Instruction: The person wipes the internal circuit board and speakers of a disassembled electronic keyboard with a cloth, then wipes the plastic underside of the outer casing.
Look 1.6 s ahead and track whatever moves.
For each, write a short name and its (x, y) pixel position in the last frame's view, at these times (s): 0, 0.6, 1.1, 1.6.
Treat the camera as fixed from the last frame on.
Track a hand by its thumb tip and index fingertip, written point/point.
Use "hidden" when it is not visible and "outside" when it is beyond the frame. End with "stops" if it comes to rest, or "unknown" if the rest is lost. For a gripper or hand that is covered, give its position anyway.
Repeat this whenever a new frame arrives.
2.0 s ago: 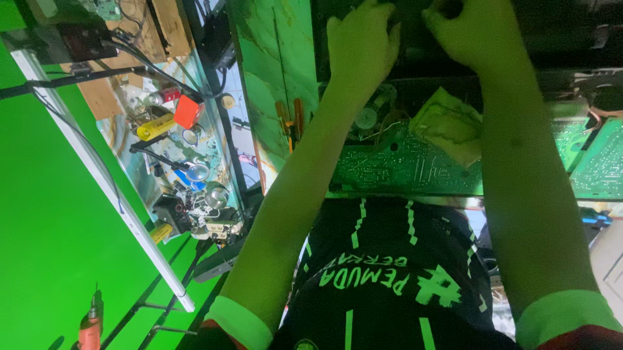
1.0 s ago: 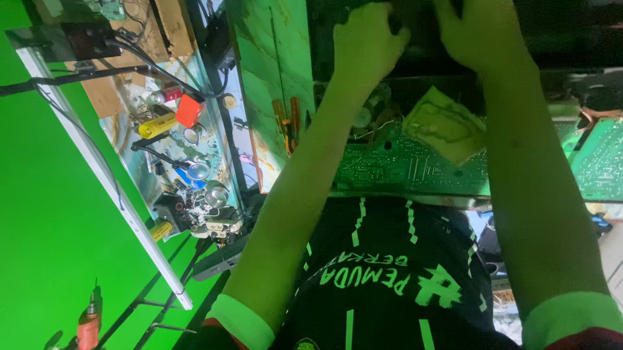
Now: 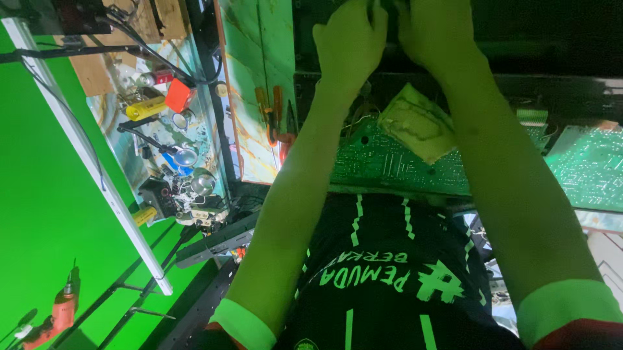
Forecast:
left hand: (377, 6)/(369, 6) (366, 13)/outside (398, 23)/outside (420, 10)/outside

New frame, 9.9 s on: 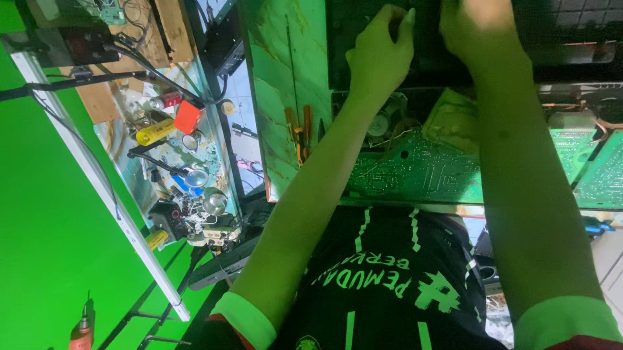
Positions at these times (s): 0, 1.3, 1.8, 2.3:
left hand: (411, 16)/(404, 20) (410, 11)/(427, 10) (404, 14)/(410, 11) (405, 16)/(410, 12)

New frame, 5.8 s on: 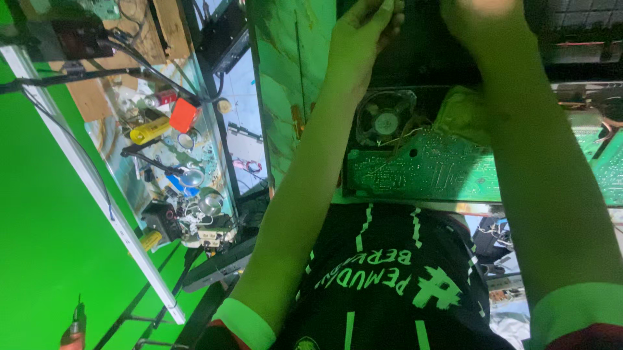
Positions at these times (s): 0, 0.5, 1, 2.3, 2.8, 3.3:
yellow cleaning cloth: (464, 117) (464, 117) (464, 117) hidden hidden (437, 33)
left hand: (386, 3)/outside (377, 9)/outside (376, 4)/outside (412, 92)/(399, 72) (416, 97)/(366, 59) (399, 94)/(360, 66)

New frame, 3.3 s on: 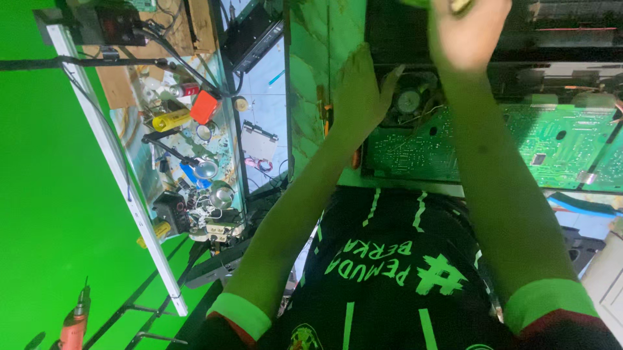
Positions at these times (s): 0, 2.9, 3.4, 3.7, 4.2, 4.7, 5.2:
yellow cleaning cloth: (433, 4) outside outside outside outside outside outside
left hand: (398, 72)/(361, 44) (409, 55)/(370, 25) (396, 10)/outside (391, 7)/outside (391, 4)/outside stops
right hand: outside outside (449, 6)/outside unknown

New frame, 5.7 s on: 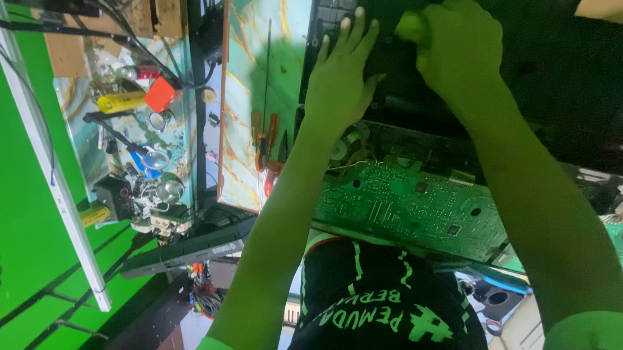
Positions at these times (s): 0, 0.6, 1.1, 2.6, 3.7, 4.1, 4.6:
yellow cleaning cloth: (412, 27) (417, 27) (420, 36) (422, 18) (410, 30) (405, 32) (410, 36)
right hand: (431, 44)/(439, 21) (425, 39)/(435, 18) (430, 45)/(435, 28) (433, 30)/(434, 24) (422, 34)/(427, 27) (416, 43)/(417, 35) (416, 40)/(420, 38)

